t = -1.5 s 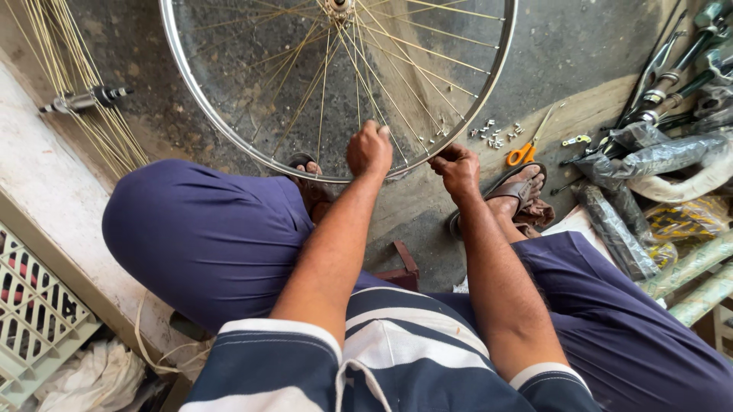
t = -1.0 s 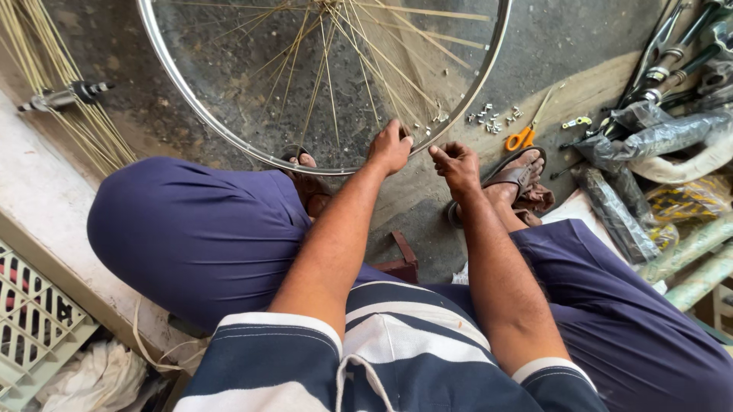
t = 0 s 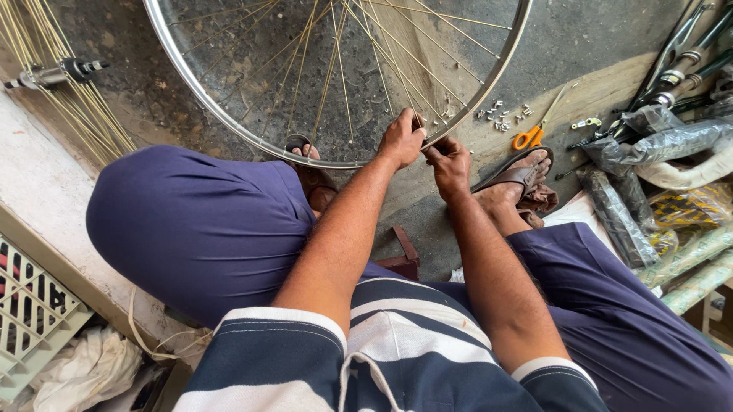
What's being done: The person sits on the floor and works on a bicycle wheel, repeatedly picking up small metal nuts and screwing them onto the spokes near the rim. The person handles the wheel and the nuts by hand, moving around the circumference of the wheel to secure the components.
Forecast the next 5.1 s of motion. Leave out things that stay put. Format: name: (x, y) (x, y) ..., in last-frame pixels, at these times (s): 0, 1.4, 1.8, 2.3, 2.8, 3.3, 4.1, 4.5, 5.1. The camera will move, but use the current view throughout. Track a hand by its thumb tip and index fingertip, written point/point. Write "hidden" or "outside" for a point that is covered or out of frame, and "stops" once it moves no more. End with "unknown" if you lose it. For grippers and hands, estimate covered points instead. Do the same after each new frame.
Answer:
spoked bicycle wheel with silver rim: (337, 3) outside outside outside outside outside outside outside outside
left hand: (420, 132)/(417, 123) (443, 144)/(453, 121) (448, 141)/(457, 111) (444, 129)/(459, 107) (445, 128)/(460, 112) (445, 121)/(457, 111) (441, 120)/(459, 112) (397, 45)/(394, 21) (372, 24)/(367, 28)
right hand: (423, 144)/(425, 144) (445, 144)/(449, 136) (455, 149)/(456, 138) (446, 146)/(444, 141) (443, 146)/(440, 143) (443, 146)/(440, 141) (442, 145)/(439, 140) (445, 145)/(443, 140) (451, 140)/(451, 132)

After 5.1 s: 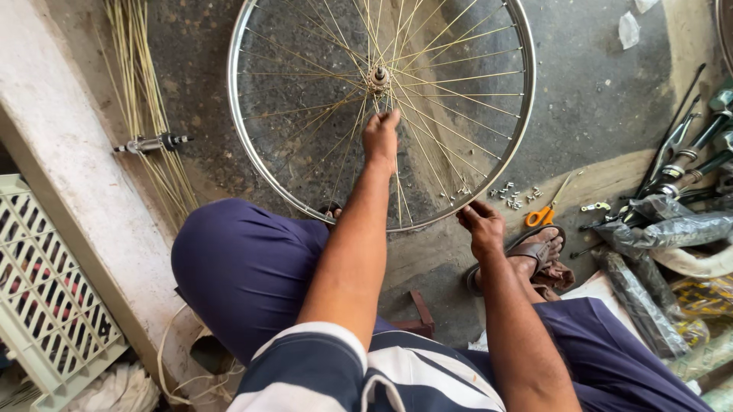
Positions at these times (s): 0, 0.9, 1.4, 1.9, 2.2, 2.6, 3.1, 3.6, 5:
spoked bicycle wheel with silver rim: (380, 85) (375, 83) (371, 92) (369, 91) (366, 91) (367, 90) (366, 89) (373, 83) (380, 80)
left hand: (398, 114)/(394, 116) (434, 202)/(423, 197) (447, 192)/(439, 187) (447, 191)/(438, 188) (448, 195)/(439, 184) (445, 196)/(435, 180) (445, 195)/(428, 181) (450, 193)/(435, 175) (453, 196)/(438, 171)
right hand: (467, 206)/(466, 199) (461, 204)/(463, 205) (453, 210)/(454, 205) (448, 207)/(451, 203) (450, 205)/(453, 203) (447, 213)/(451, 207) stops

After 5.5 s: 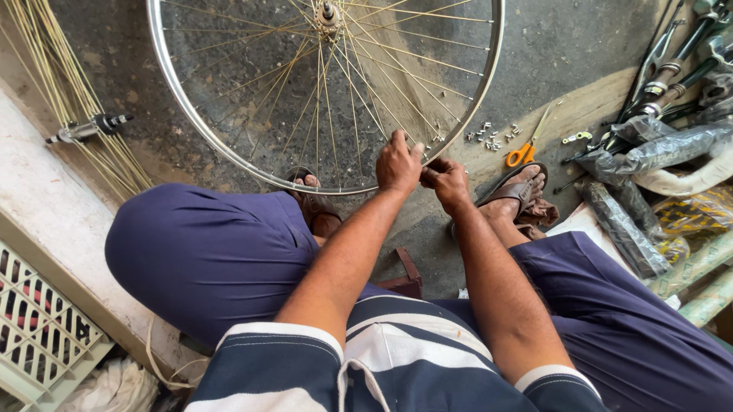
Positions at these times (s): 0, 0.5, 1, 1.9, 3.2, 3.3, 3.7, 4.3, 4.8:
spoked bicycle wheel with silver rim: (328, 25) (331, 32) (326, 40) (322, 48) (324, 30) (325, 28) (324, 23) (333, 22) (332, 20)
left hand: (418, 146)/(402, 136) (370, 159)/(368, 149) (402, 154)/(396, 149) (411, 156)/(404, 143) (413, 157)/(426, 147) (414, 158)/(427, 145) (413, 156)/(425, 143) (413, 158)/(429, 149) (413, 160)/(427, 152)
right hand: (422, 168)/(423, 168) (430, 161)/(429, 157) (423, 171)/(423, 166) (414, 165)/(418, 165) (424, 178)/(424, 173) (440, 183)/(438, 174) (479, 175)/(489, 155) (464, 169)/(469, 157) (462, 158)/(465, 146)

